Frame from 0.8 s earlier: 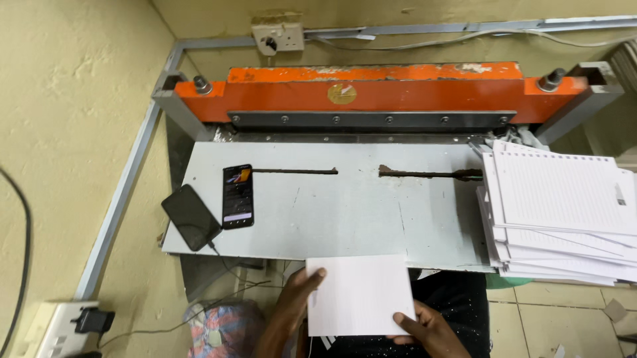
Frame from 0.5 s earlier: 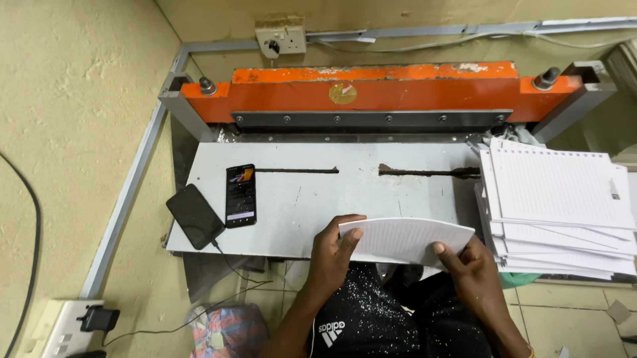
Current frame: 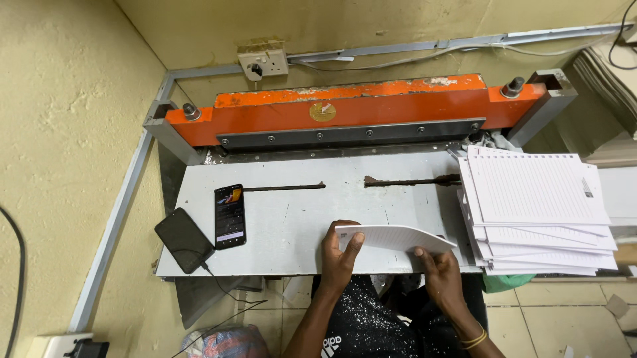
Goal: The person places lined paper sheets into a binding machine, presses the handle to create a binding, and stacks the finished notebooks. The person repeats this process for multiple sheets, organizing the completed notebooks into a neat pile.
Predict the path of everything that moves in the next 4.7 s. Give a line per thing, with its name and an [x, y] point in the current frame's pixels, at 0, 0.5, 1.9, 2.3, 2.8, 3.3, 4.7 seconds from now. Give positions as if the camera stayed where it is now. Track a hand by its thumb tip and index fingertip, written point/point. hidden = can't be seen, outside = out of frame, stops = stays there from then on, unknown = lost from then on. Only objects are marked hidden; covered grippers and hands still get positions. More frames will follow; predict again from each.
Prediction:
thin set of lined paper sheets: [392, 239] [387, 214] [400, 168] [395, 167] [569, 139] [536, 186] hidden
thick bundle of punched lined sheets: [533, 196] [533, 196] [533, 196] [533, 196] [533, 196] [533, 196] [428, 201]
left hand: [360, 234]/[358, 228] [358, 211]/[349, 208] [363, 219]/[354, 208] [363, 241]/[361, 230] [366, 245]/[370, 237] [367, 242]/[373, 236] [394, 203]/[395, 181]
right hand: [419, 249]/[414, 251] [420, 248]/[421, 245] [424, 178]/[421, 183] [417, 181]/[417, 181] [563, 217]/[546, 184] [456, 211]/[490, 184] [472, 221]/[476, 188]

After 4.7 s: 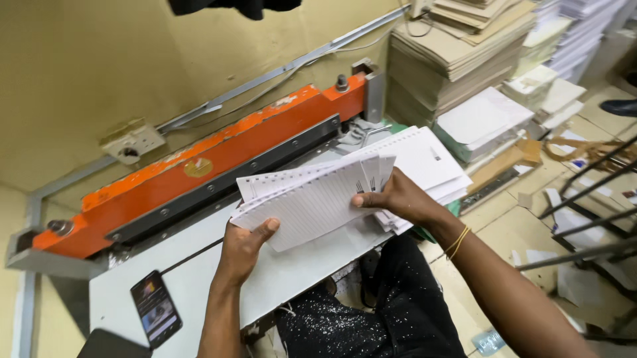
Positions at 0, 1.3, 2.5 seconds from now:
thick bundle of punched lined sheets: [314, 201] [286, 225] [286, 218]
left hand: [283, 216]/[280, 197] [279, 249]/[246, 217] [285, 248]/[251, 215]
right hand: [349, 201]/[347, 172] [308, 234]/[317, 189] [275, 259]/[267, 214]

